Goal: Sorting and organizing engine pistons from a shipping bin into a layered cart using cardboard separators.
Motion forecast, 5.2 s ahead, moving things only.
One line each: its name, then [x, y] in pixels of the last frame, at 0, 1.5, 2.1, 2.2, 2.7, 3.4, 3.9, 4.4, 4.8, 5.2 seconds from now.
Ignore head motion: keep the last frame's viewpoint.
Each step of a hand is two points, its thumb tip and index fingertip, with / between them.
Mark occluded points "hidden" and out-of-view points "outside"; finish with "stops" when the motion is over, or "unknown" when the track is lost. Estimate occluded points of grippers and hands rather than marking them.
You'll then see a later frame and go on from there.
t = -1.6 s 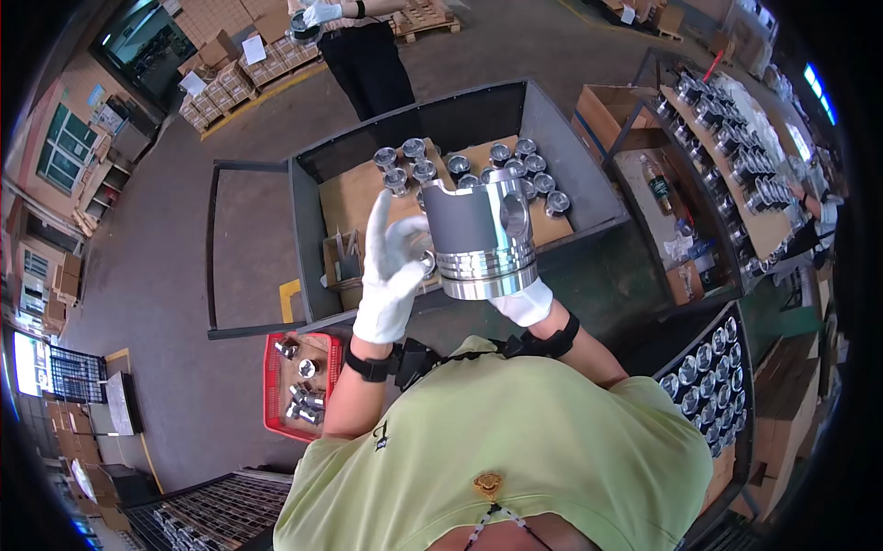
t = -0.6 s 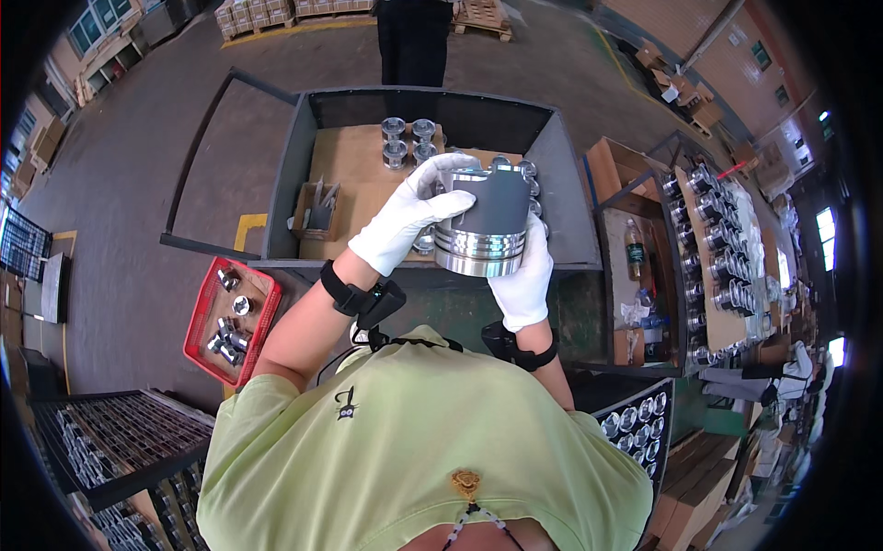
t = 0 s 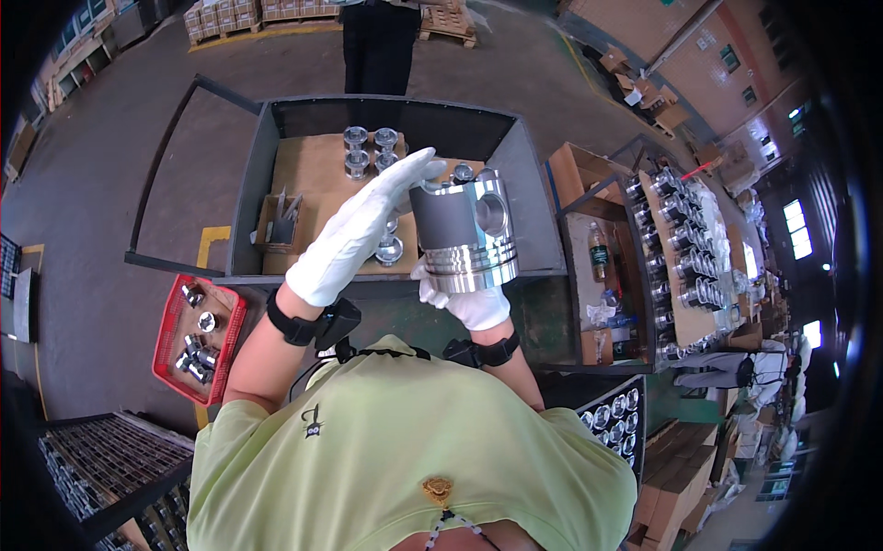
silver piston with dark skirt: [464, 231] [338, 186] [329, 228] [335, 233] [321, 245] hidden hidden [525, 447] [588, 511] [608, 530]
silver piston with dark skirt: [389, 249] [389, 249] [389, 249] [389, 249] [353, 259] hidden hidden [496, 491] [568, 548] outside
silver piston with dark skirt: hidden [384, 221] [384, 221] [382, 229] [394, 239] [472, 406] [334, 532] outside outside outside
silver piston with dark skirt: hidden [387, 247] [387, 247] [383, 259] [383, 273] [430, 382] [336, 495] outside outside outside
left hand: [381, 192]/[429, 156] [335, 194]/[336, 188] [334, 241]/[333, 232] [339, 248]/[340, 235] [339, 262]/[333, 254] [363, 225]/[358, 215] [426, 259]/[431, 255] [508, 453]/[509, 455] [565, 524]/[562, 524] [590, 543]/[587, 543]
right hand: [477, 230]/[419, 241] [399, 224]/[397, 205] [390, 247]/[385, 247] [372, 249]/[373, 248] [384, 250]/[386, 248] [442, 386]/[445, 386] [339, 509]/[335, 510] outside outside outside

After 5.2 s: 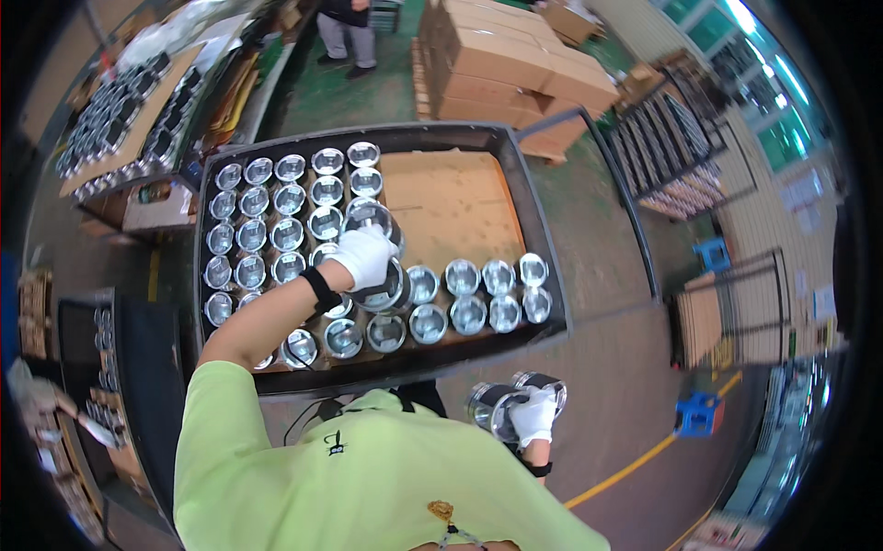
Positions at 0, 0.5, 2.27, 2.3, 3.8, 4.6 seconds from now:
silver piston with dark skirt: [370, 226] [411, 187] [408, 188] [409, 183] hidden hidden
silver piston with dark skirt: [379, 284] [421, 229] [418, 227] [419, 222] hidden hidden
silver piston with dark skirt: [539, 394] [552, 246] [393, 156] [394, 155] hidden hidden
silver piston with dark skirt: [497, 410] [525, 283] [395, 190] [396, 188] hidden hidden
left hand: [384, 265]/[392, 262] [413, 222]/[412, 221] [421, 248]/[420, 233] [422, 249]/[421, 231] [233, 510]/[221, 496] [127, 490]/[124, 482]
right hand: [517, 403]/[519, 393] [541, 286]/[537, 272] [391, 181]/[388, 175] [392, 181]/[389, 175] [236, 427]/[233, 421] [129, 448]/[132, 446]

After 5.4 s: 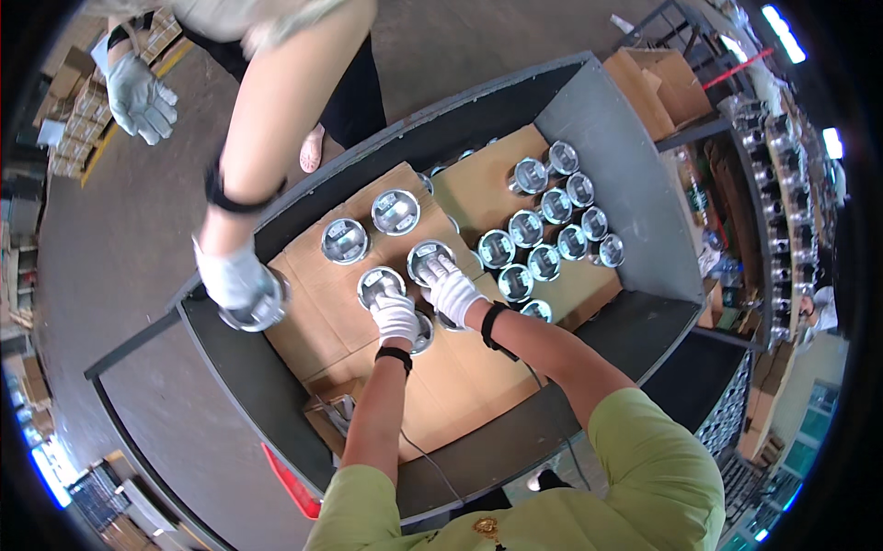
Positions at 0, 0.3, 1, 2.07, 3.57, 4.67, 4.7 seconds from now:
silver piston with dark skirt: [381, 288] [396, 280] hidden [685, 478] [727, 463] [701, 452] [702, 452]
silver piston with dark skirt: [411, 332] [421, 327] hidden [660, 501] [712, 479] [686, 471] [687, 471]
silver piston with dark skirt: [430, 263] [459, 264] [662, 463] outside [714, 513] [712, 467] [711, 466]
silver piston with dark skirt: [454, 311] [473, 311] [612, 479] outside [703, 515] [698, 480] [697, 479]
left hand: [409, 304]/[393, 290] [420, 296]/[411, 281] [402, 327]/[390, 317] [668, 486]/[668, 481] [713, 470]/[713, 468] [691, 457]/[688, 455] [691, 458]/[688, 457]
right hand: [430, 297]/[426, 284] [444, 281]/[442, 268] [618, 471]/[617, 456] outside [695, 513]/[698, 508] [694, 468]/[694, 467] [693, 468]/[692, 467]

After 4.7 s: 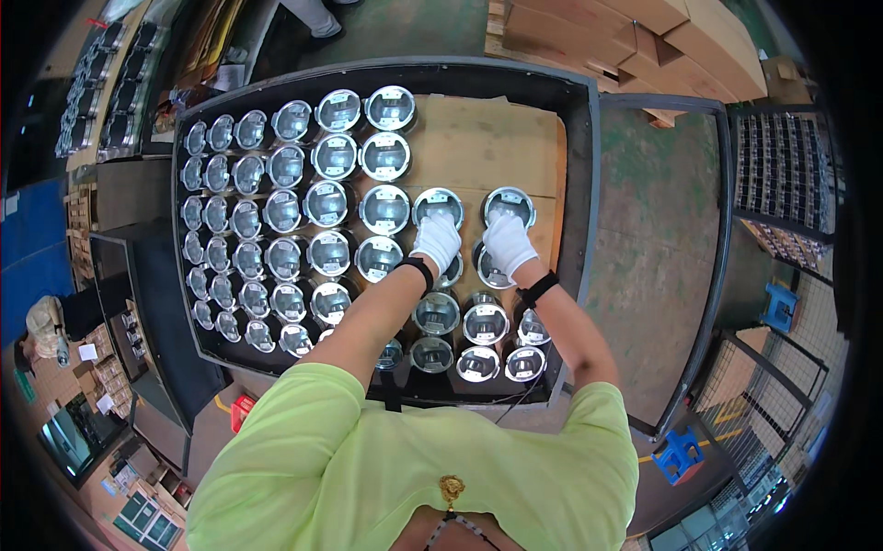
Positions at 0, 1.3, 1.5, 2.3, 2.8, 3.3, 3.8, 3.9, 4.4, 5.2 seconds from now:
silver piston with dark skirt: [437, 209] [351, 243] [351, 243] hidden hidden hidden hidden hidden hidden hidden
silver piston with dark skirt: [440, 266] [353, 289] [353, 289] hidden hidden hidden hidden hidden hidden hidden
silver piston with dark skirt: [509, 211] [404, 247] [404, 247] hidden hidden hidden hidden hidden hidden hidden
silver piston with dark skirt: [497, 264] [415, 285] [415, 285] hidden hidden hidden hidden hidden hidden hidden
left hand: [449, 229]/[443, 232] [278, 401]/[274, 383] [251, 430]/[243, 417] [290, 446]/[294, 444] [241, 422]/[242, 420] [191, 384]/[192, 379] [171, 381]/[176, 377] [166, 375]/[171, 371] [155, 315]/[159, 312] [129, 300]/[129, 294]
right hand: [495, 237]/[498, 236] [375, 415]/[379, 404] [308, 413]/[309, 405] [193, 387]/[196, 383] [174, 374]/[178, 370] [159, 358]/[165, 353] [139, 315]/[143, 312] [138, 304]/[141, 302] [148, 283]/[152, 279] [198, 303]/[203, 298]

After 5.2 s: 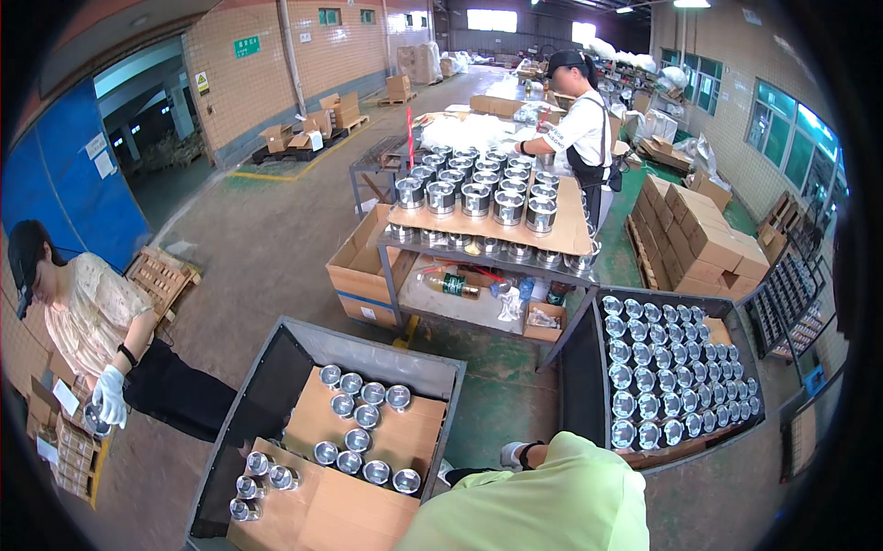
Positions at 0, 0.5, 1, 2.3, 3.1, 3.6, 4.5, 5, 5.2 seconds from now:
silver piston with dark skirt: [399, 398] [399, 398] [399, 398] [390, 417] [478, 465] [570, 453] [541, 449] [569, 426] [571, 428]
left hand: [349, 434]/[344, 426] [383, 463]/[379, 455] [400, 548]/[399, 546] [380, 494]/[380, 496] [483, 482]/[475, 448] [595, 476]/[598, 430] [537, 436]/[516, 426] [570, 474]/[551, 450] [574, 478]/[559, 460]
right hand: [502, 466]/[503, 464] [447, 437]/[447, 436] [417, 422]/[417, 424] [392, 429]/[396, 427] [541, 482]/[550, 467] [601, 421]/[580, 439] [569, 413]/[549, 427] [588, 389]/[570, 401] [598, 381]/[579, 397]

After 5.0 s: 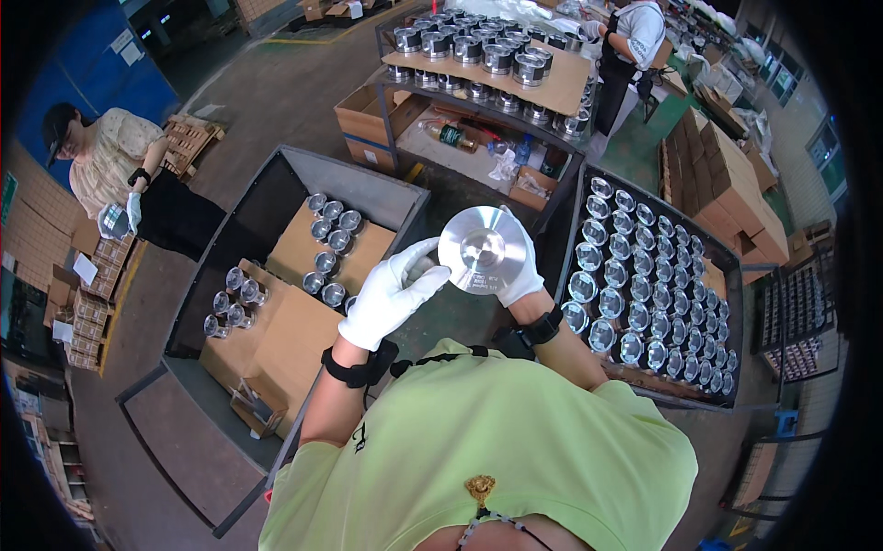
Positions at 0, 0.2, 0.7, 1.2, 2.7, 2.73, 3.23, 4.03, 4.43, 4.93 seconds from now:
silver piston with dark skirt: [483, 249] [480, 247] [450, 277] [427, 269] [473, 287] [471, 284] [494, 273] [402, 363] [300, 361] [242, 347]
left hand: [444, 277]/[440, 250] [445, 281]/[446, 264] [434, 274]/[481, 276] [416, 296]/[414, 260] [413, 286]/[434, 229] [422, 285]/[433, 232] [475, 246]/[465, 215] [394, 450]/[340, 324] [297, 426]/[235, 330] [249, 378]/[181, 339]
right hand: [508, 210]/[482, 214] [513, 197]/[483, 203] [488, 229]/[480, 235] [462, 298]/[480, 223] [452, 317]/[426, 308] [454, 307]/[430, 304] [494, 293]/[494, 265] [398, 312]/[383, 285] [310, 330]/[294, 303] [263, 334]/[243, 307]

